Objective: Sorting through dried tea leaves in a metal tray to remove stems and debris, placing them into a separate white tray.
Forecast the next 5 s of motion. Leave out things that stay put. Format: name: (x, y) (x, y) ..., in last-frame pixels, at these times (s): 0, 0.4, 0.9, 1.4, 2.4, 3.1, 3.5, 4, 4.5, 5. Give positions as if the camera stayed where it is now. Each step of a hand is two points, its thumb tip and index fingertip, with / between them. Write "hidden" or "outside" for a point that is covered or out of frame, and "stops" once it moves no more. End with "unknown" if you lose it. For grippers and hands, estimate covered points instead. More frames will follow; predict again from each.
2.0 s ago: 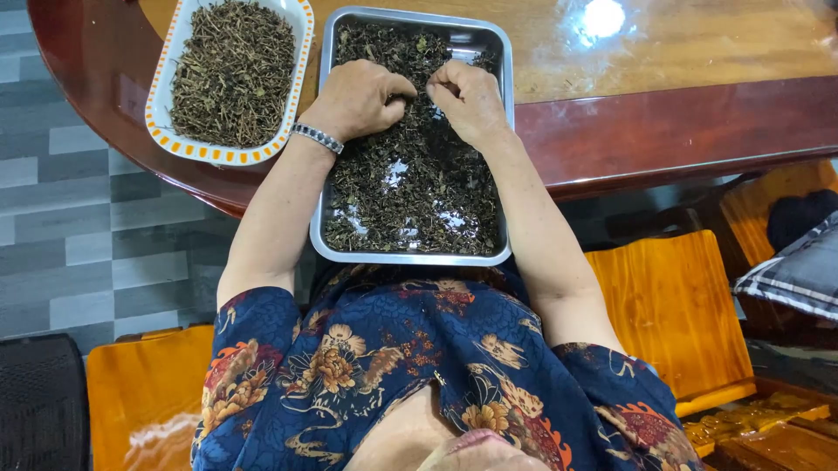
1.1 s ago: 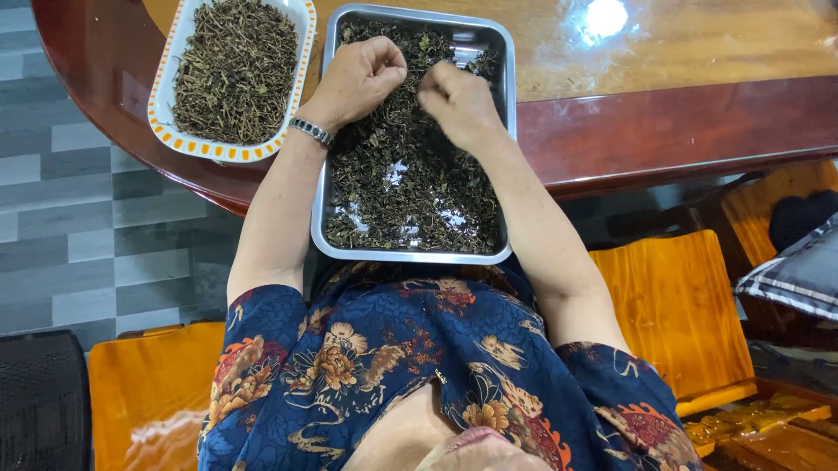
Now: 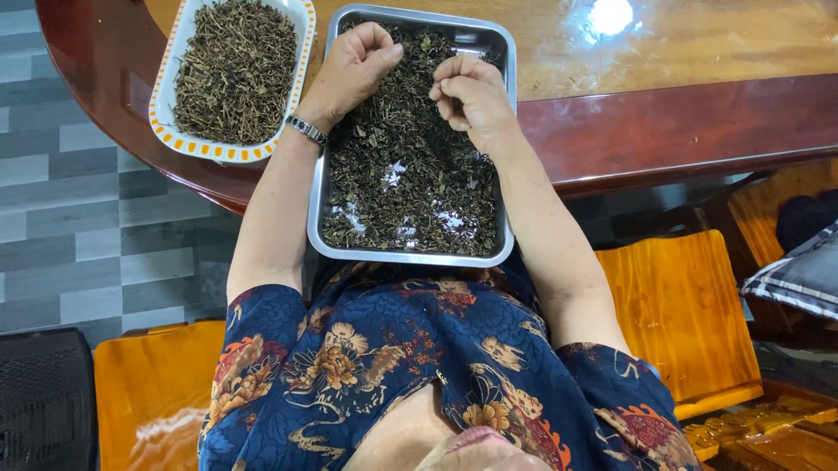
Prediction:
left hand: (401, 49)/(389, 60) (397, 43)/(376, 62) (374, 37)/(377, 39) (370, 41)/(382, 36) (371, 39)/(381, 32) (374, 39)/(385, 38) (377, 43)/(389, 44) (375, 37)/(385, 36) stops
right hand: (441, 88)/(438, 79) (417, 114)/(423, 112) (446, 80)/(454, 79) (397, 113)/(382, 101) (379, 93)/(388, 102) (434, 68)/(423, 71) (499, 122)/(496, 127) (407, 82)/(400, 77) (422, 78)/(406, 79) (413, 82)/(406, 85)

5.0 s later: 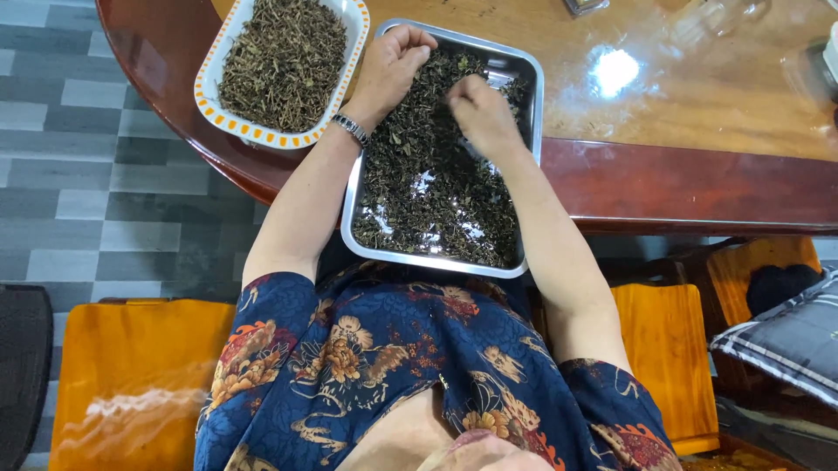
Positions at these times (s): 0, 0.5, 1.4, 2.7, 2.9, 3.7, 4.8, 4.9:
left hand: (427, 52)/(436, 50) (424, 52)/(434, 52) (434, 60)/(436, 60) (445, 92)/(443, 93) (441, 110)/(437, 116) (443, 98)/(427, 97) (442, 114)/(439, 101) (447, 132)/(445, 115)
right hand: (453, 102)/(446, 103) (421, 144)/(424, 137) (426, 131)/(431, 132) (489, 80)/(483, 88) (491, 72)/(489, 93) (443, 129)/(439, 130) (502, 114)/(492, 123) (503, 149)/(500, 152)

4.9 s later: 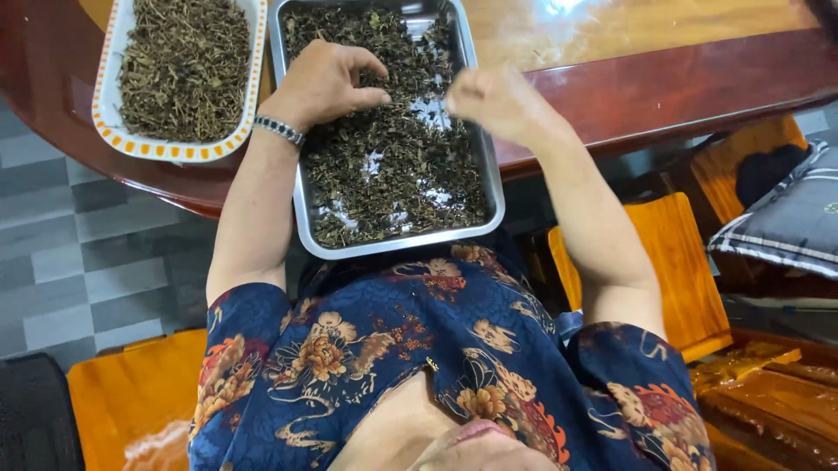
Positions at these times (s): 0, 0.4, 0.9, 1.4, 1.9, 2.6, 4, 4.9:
left hand: (391, 100)/(384, 82) (375, 61)/(371, 62) (361, 38)/(360, 40) (356, 32)/(348, 47) (369, 60)/(366, 59) (365, 66)/(363, 74) (355, 53)/(363, 55) (363, 78)/(357, 81)
right hand: (449, 106)/(447, 110) (412, 148)/(422, 159) (406, 24)/(409, 40) (380, 73)/(371, 66) (389, 62)/(390, 63) (399, 28)/(410, 60) (383, 72)/(385, 71) (404, 49)/(404, 60)

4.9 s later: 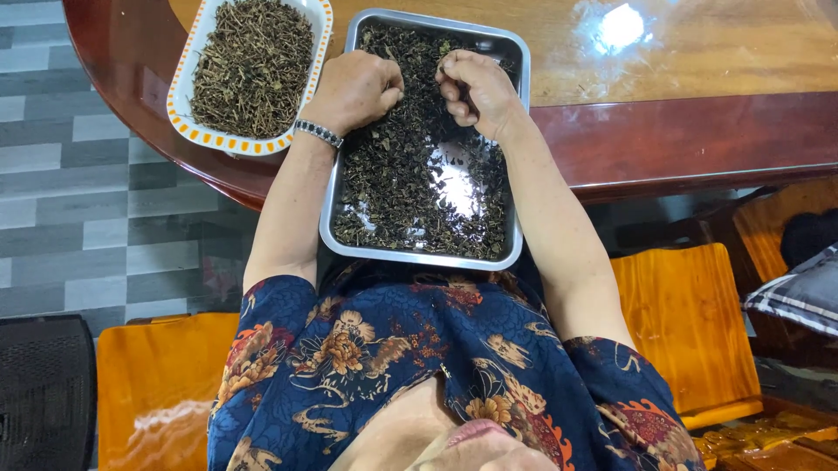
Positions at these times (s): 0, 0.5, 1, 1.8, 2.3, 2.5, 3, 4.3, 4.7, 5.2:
small bunch of tea stems: (463, 94) hidden hidden hidden hidden hidden hidden (469, 42) outside hidden
left hand: (402, 93)/(396, 95) (409, 58)/(401, 67) (419, 67)/(416, 71) (428, 78)/(419, 79) (385, 22)/(379, 43) (389, 28)/(382, 48) (397, 26)/(392, 46) (394, 25)/(386, 40) outside outside
right hand: (443, 67)/(442, 78) (436, 72)/(441, 76) (425, 76)/(434, 86) (429, 71)/(437, 87) (446, 69)/(443, 70) (460, 51)/(453, 61) (472, 31)/(463, 32) outside/(453, 4) outside outside

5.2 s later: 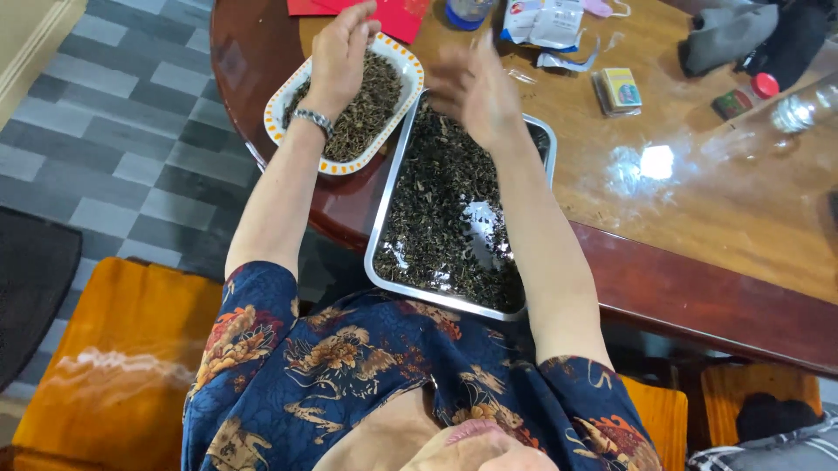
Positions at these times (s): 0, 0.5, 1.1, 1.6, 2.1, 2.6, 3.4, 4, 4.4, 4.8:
dark dried tea leaves: (452, 212) (447, 192) (452, 186) (450, 186) (445, 199) (447, 204) (452, 202) (453, 201) (451, 203) (450, 207)
left hand: (364, 26)/(371, 1) (461, 180)/(484, 131) (454, 169)/(481, 114) (446, 136)/(479, 124) (435, 119)/(462, 108) (436, 118)/(461, 104) (452, 129)/(464, 119) (465, 156)/(474, 122) (468, 131)/(480, 114) (461, 128)/(467, 120)
right hand: (485, 36)/(436, 52) (476, 200)/(513, 157) (454, 169)/(472, 139) (488, 131)/(488, 115) (460, 159)/(472, 143) (437, 192)/(432, 160) (474, 151)/(475, 149) (473, 120)/(476, 118) (540, 130)/(501, 154) (504, 146)/(501, 141)

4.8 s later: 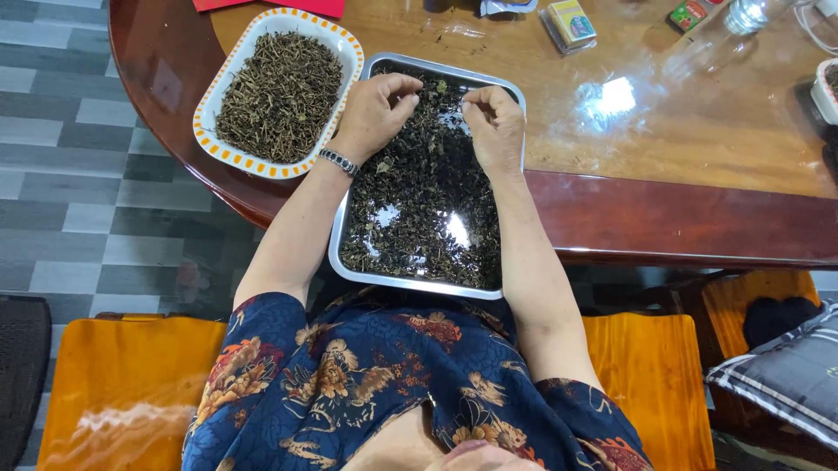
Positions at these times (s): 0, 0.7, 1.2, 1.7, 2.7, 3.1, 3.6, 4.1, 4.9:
left hand: (417, 96)/(422, 87) (412, 101)/(421, 84) (403, 86)/(414, 73) (401, 88)/(415, 76) (403, 81)/(416, 70) (438, 116)/(438, 98) (412, 91)/(416, 88) stops
right hand: (467, 106)/(464, 102) (466, 100)/(459, 115) (426, 156)/(423, 159) (436, 138)/(433, 143) (426, 112)/(425, 116) (437, 105)/(437, 111) (459, 114)/(455, 107) (464, 93)/(463, 100) (453, 163)/(445, 143)

